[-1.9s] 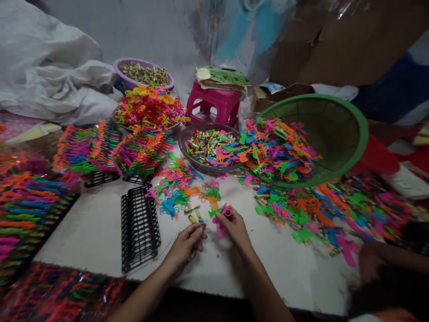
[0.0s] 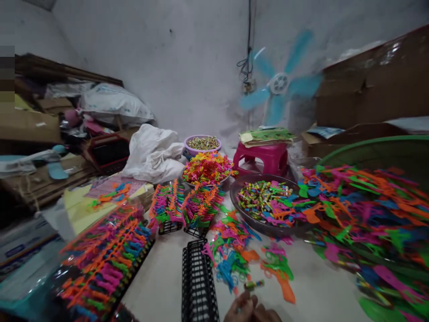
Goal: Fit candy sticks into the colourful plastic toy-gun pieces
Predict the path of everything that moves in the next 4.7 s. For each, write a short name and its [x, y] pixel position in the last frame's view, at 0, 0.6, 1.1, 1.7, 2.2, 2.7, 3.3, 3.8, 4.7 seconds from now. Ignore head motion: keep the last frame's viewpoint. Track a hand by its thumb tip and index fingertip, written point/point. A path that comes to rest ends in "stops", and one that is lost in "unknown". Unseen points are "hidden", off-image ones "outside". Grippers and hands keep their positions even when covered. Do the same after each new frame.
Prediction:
orange toy gun with green trigger: [282, 277] [282, 277] [282, 275] [288, 302] [286, 307] [304, 320] [292, 314] hidden hidden
green toy gun with pink trigger: hidden hidden hidden [275, 261] [275, 261] [275, 261] [275, 261] [275, 261] [279, 300]
bunch of candy sticks: hidden outside outside outside outside outside outside [248, 314] [253, 314]

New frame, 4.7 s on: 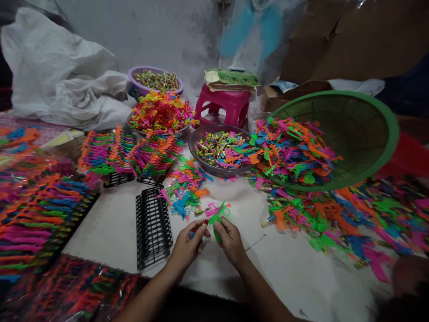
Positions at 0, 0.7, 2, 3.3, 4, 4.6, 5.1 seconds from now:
orange toy gun with green trigger: hidden hidden hidden [215, 225] [213, 226] [209, 218] [192, 216]
bunch of candy sticks: [197, 232] [197, 234] [195, 232] [197, 238] [198, 237] [196, 235] [180, 228]
left hand: [207, 225]/[209, 223] [206, 228]/[211, 227] [202, 229]/[202, 225] [208, 237]/[210, 234] [209, 236]/[211, 231] [209, 231]/[208, 226] [191, 223]/[190, 223]
right hand: [215, 222]/[218, 234] [216, 226]/[218, 237] [203, 192]/[201, 188] [210, 227]/[213, 239] [215, 224]/[215, 237] [214, 230]/[211, 232] unknown

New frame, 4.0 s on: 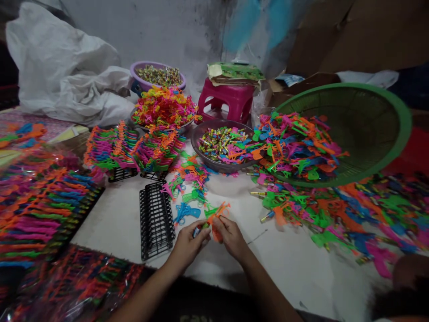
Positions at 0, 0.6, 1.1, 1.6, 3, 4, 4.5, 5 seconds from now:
orange toy gun with green trigger: [216, 221] [212, 213] [195, 210] [210, 222] [285, 213] stops
blue toy gun: [186, 212] [186, 212] [186, 212] [186, 212] [232, 226] [244, 215] [270, 209] [270, 209]
bunch of candy sticks: [200, 230] [199, 228] [183, 221] [195, 235] [204, 230] hidden hidden hidden
left hand: [212, 229]/[214, 224] [211, 225]/[211, 220] [194, 216]/[193, 217] [209, 235]/[208, 227] [211, 232]/[210, 225] [215, 238]/[215, 223] [203, 229]/[206, 222] [203, 227]/[206, 223]

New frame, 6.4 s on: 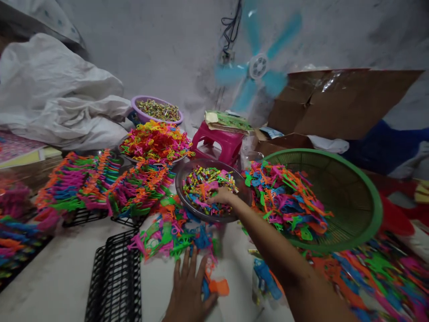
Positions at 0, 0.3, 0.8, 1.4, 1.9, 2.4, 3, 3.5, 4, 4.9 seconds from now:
green toy gun with pink trigger: hidden hidden [201, 281] [196, 288] [200, 291] [198, 291] outside outside outside hidden
pink toy gun with blue trigger: hidden hidden hidden hidden hidden [228, 293] [228, 293] [228, 293] [228, 293] [226, 284]
bunch of candy sticks: hidden hidden hidden [176, 295] [182, 285] [183, 287] [208, 292] outside outside [171, 292]
left hand: [209, 288]/[206, 257] [211, 280]/[208, 250] outside/[173, 293] [177, 311]/[173, 283] [183, 290]/[180, 282] [181, 293]/[189, 287] [212, 299]/[209, 297] outside outside [180, 289]/[179, 282]
right hand: [208, 205]/[210, 193] [213, 197]/[216, 192] [189, 298]/[191, 266] [199, 321]/[197, 299] [211, 316]/[202, 296] outside/[199, 297] [240, 316]/[248, 305] [226, 307]/[230, 306] [222, 314]/[225, 319] [219, 286]/[221, 266]

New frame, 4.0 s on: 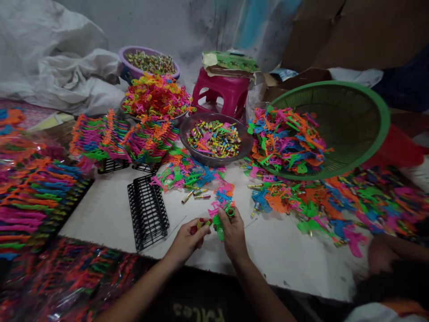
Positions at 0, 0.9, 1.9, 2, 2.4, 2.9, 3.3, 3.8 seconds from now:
pink toy gun with blue trigger: [223, 197] [227, 202] [221, 210] [221, 210] [211, 215] [211, 221] [217, 204] [217, 211]
bunch of candy sticks: [199, 225] [185, 205] [178, 214] [185, 221] [190, 217] [192, 215] [196, 218] [195, 221]
left hand: [209, 225]/[211, 228] [191, 202]/[190, 201] [186, 205]/[188, 205] [192, 214]/[195, 211] [200, 218]/[200, 211] [201, 215]/[202, 214] [204, 218]/[205, 215] [205, 221]/[205, 222]
right hand: [220, 210]/[224, 214] [222, 205]/[223, 193] [225, 215]/[225, 218] [225, 215]/[226, 215] [208, 221]/[211, 223] [213, 221]/[211, 219] [213, 210]/[214, 221] [212, 217]/[213, 227]

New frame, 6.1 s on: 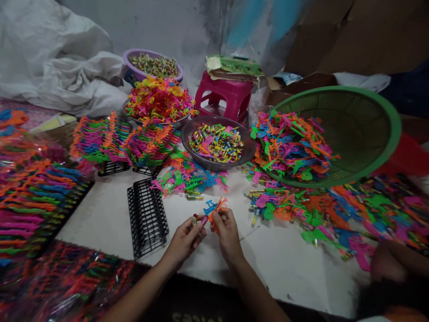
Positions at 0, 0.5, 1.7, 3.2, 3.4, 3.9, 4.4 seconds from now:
orange toy gun with blue trigger: [215, 212] [217, 213] [245, 198] [245, 198] [245, 198] [245, 198] hidden
blue toy gun: [208, 181] [208, 181] [206, 179] [206, 214] [208, 215] [214, 213] [250, 207]
bunch of candy sticks: [200, 223] [202, 228] [185, 221] [191, 225] [191, 220] [193, 223] [199, 223]
left hand: [203, 221]/[206, 217] [207, 228]/[209, 231] [189, 206]/[190, 211] [202, 218]/[202, 220] [201, 217]/[201, 218] [203, 226]/[202, 215] [208, 225]/[210, 221]
right hand: [214, 213]/[215, 213] [213, 216]/[216, 216] [211, 183]/[210, 178] [204, 216]/[211, 203] [209, 212]/[208, 210] [212, 209]/[214, 210] [250, 202]/[254, 204]

